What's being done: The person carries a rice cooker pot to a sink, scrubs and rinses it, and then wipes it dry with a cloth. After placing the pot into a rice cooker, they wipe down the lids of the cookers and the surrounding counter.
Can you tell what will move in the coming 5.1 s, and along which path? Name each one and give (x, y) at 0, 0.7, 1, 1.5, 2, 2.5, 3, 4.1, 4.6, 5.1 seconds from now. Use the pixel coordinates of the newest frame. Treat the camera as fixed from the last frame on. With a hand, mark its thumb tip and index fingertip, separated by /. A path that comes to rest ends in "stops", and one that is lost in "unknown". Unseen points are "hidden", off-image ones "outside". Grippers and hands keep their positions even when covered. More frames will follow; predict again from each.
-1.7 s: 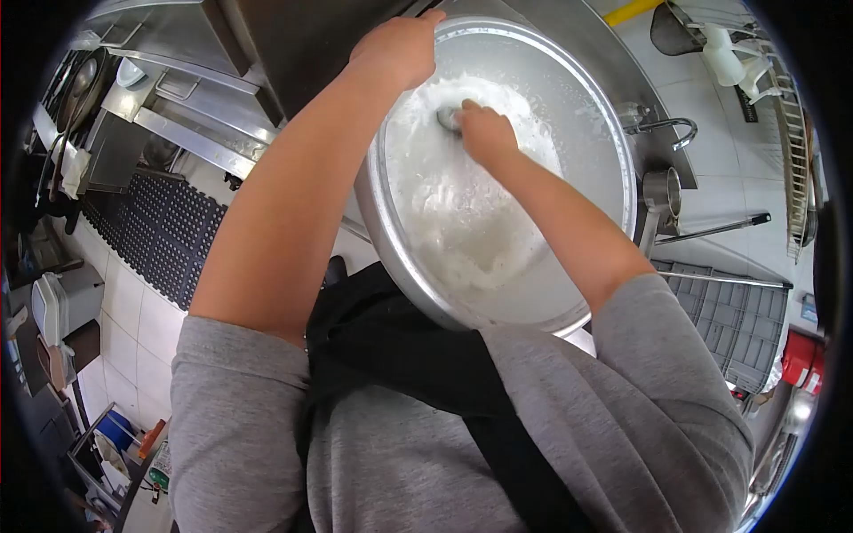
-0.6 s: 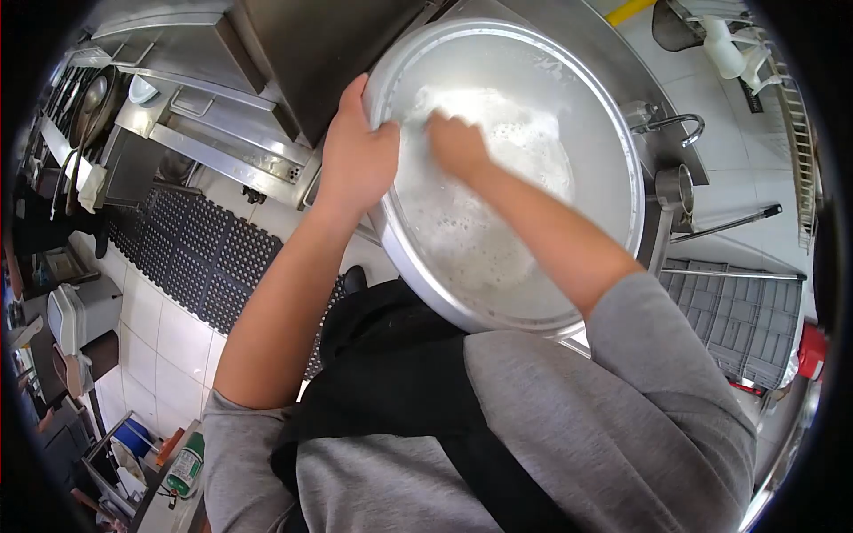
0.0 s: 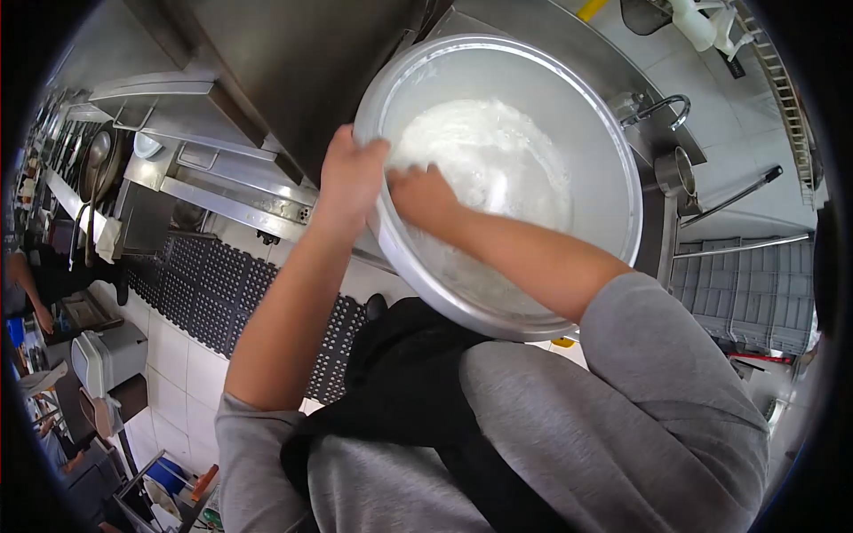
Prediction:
blue-green scouring pad: (397, 177) (403, 149) (408, 127) (443, 132) (417, 131) (456, 156) (474, 195) (453, 166) (416, 136) (476, 121)
left hand: (387, 151)/(378, 142) (384, 193)/(357, 172) (388, 106)/(369, 87) (390, 107)/(367, 89) (387, 109)/(362, 87) stops
right hand: (406, 190)/(403, 183) (415, 165)/(413, 159) (430, 141)/(428, 135) (461, 154)/(456, 145) (434, 147)/(431, 143) (475, 166)/(471, 160) (497, 200)/(489, 193) (473, 172)/(469, 163) (425, 162)/(423, 155) (478, 136)/(479, 135)

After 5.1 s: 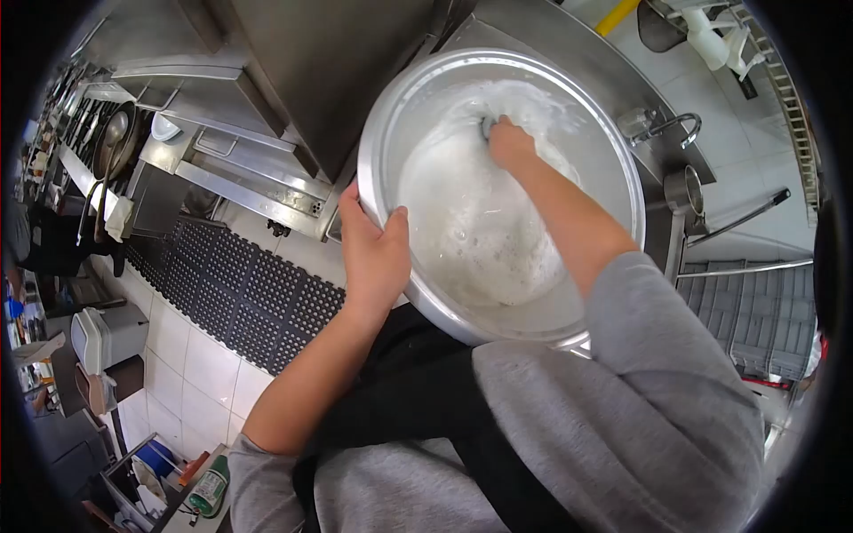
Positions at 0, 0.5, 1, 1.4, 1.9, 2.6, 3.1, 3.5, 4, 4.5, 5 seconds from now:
large silver rice cooker pot: (501, 199) (507, 196) (505, 197) (505, 200) (508, 192) (504, 197) (506, 197) (504, 195) (497, 195) (513, 195) (523, 197)
blue-green scouring pad: (490, 128) (478, 161) (487, 158) (422, 167) (434, 148) (435, 206) (468, 149) (452, 140) (429, 144) (439, 140) (528, 132)
left hand: (400, 204)/(371, 176) (396, 196)/(360, 154) (391, 171)/(376, 154) (416, 235)/(387, 206) (412, 208)/(380, 186) (394, 107)/(353, 69) (404, 102)/(381, 87) (400, 106)/(381, 90) (401, 205)/(380, 183) (409, 209)/(383, 180) (408, 132)/(387, 97)
right hand: (492, 143)/(493, 141) (494, 185)/(490, 174) (489, 176)/(492, 171) (426, 191)/(425, 185) (439, 167)/(437, 157) (458, 213)/(452, 204) (482, 167)/(481, 161) (469, 158)/(465, 153) (435, 166)/(434, 161) (447, 164)/(445, 162) (519, 140)/(524, 137)

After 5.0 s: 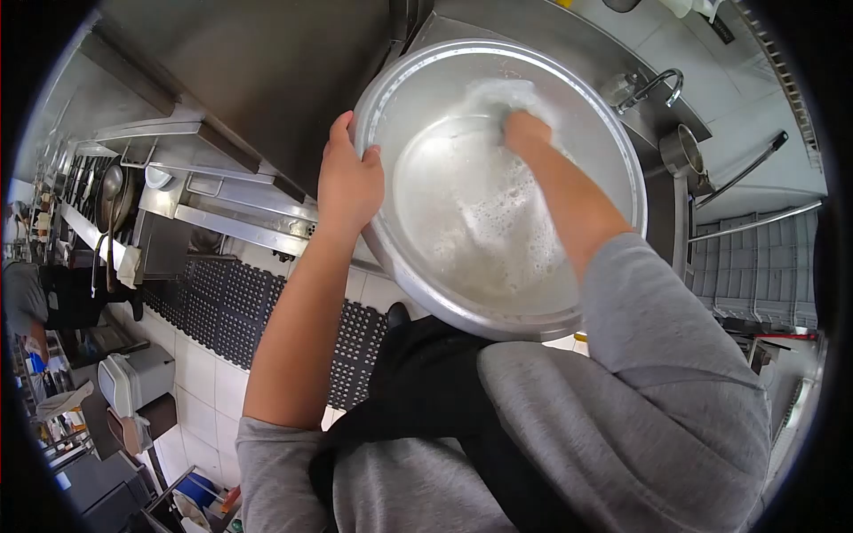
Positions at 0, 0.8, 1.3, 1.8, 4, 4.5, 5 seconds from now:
large silver rice cooker pot: (500, 189) (494, 192) (492, 193) (491, 194) (489, 197) (500, 200) (518, 193)
blue-green scouring pad: (505, 120) (437, 200) (429, 171) (484, 149) (418, 132) (574, 262) (595, 283)
right hand: (497, 130)/(503, 126) (449, 199)/(445, 191) (445, 175)/(442, 167) (495, 167)/(493, 157) (413, 110)/(408, 120) (591, 267)/(576, 263) (610, 288)/(607, 278)

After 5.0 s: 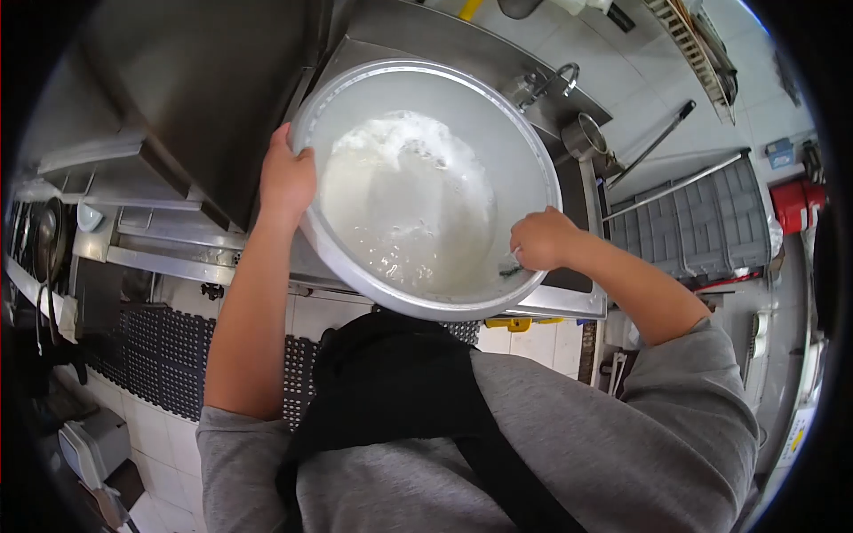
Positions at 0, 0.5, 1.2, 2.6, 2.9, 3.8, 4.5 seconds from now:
large silver rice cooker pot: (425, 189) (452, 163) (495, 147) (534, 98) (527, 121) (472, 138) (483, 129)
blue-green scouring pad: (513, 264) (586, 155) (592, 137) stops
left hand: (306, 148)/(290, 127) (336, 133)/(318, 115) (448, 104)/(434, 96) (687, 160)/(667, 128) (591, 62)/(568, 49) (405, 106)/(389, 99) (410, 93)/(394, 87)
right hand: (527, 262)/(522, 254) (602, 150)/(602, 150) (541, 179)/(532, 171) (467, 175)/(455, 173) (529, 165)/(522, 163) (540, 90)/(541, 91) (535, 104)/(535, 109)

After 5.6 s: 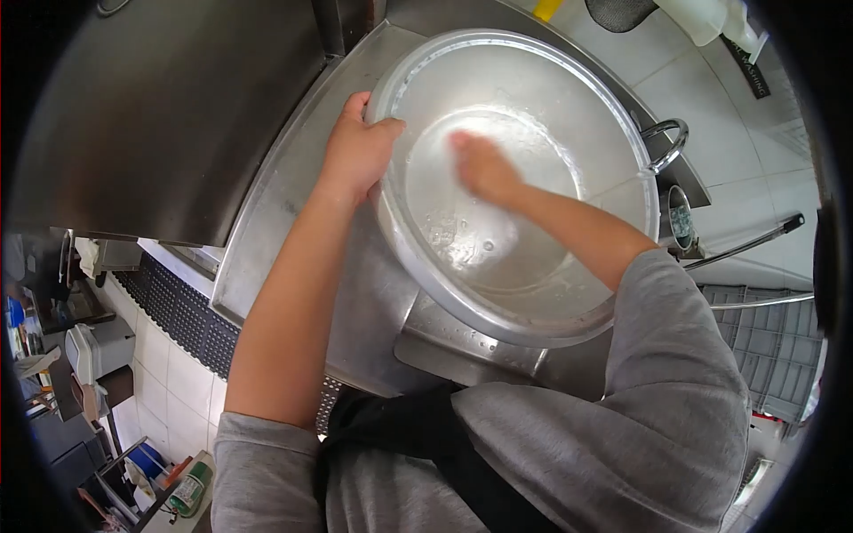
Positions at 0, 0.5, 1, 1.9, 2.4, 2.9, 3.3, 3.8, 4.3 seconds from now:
large silver rice cooker pot: (513, 189) (482, 171) (509, 228) (481, 252) (502, 259) (506, 263) (539, 270) (534, 285) (525, 298)
left hand: (401, 123)/(382, 101) (372, 99)/(364, 73) (416, 154)/(406, 114) (396, 369)/(378, 342) (462, 185)/(452, 176) (436, 187)/(432, 176) (462, 210)/(459, 186) (452, 255)/(446, 236) (427, 268)/(423, 250)
right hand: (462, 163)/(455, 139) (551, 217)/(537, 197) (543, 247)/(537, 216) (568, 198)/(581, 200) (560, 140)/(572, 130) (571, 143)/(580, 131) (525, 256)/(517, 231) (450, 360)/(410, 347) (431, 245)/(422, 237)

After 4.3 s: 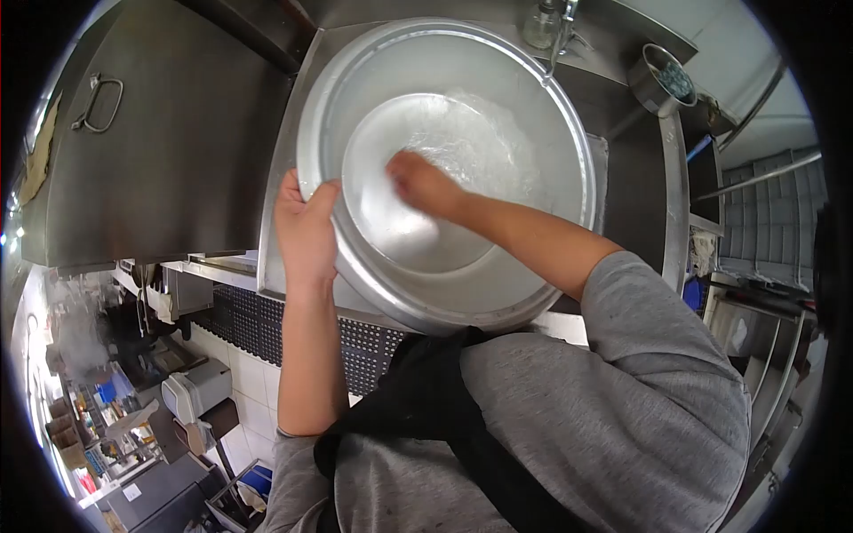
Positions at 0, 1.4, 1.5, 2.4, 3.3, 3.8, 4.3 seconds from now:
left hand: (335, 178)/(328, 167) (345, 182)/(338, 170) (347, 182)/(340, 169) (350, 185)/(344, 167) (331, 184)/(327, 168) (316, 174)/(317, 169) (321, 166)/(330, 160)
right hand: (400, 179)/(391, 174) (374, 191)/(380, 148) (372, 220)/(362, 184) (391, 144)/(387, 146) (506, 156)/(494, 126) (334, 188)/(314, 205) (555, 250)/(559, 233)

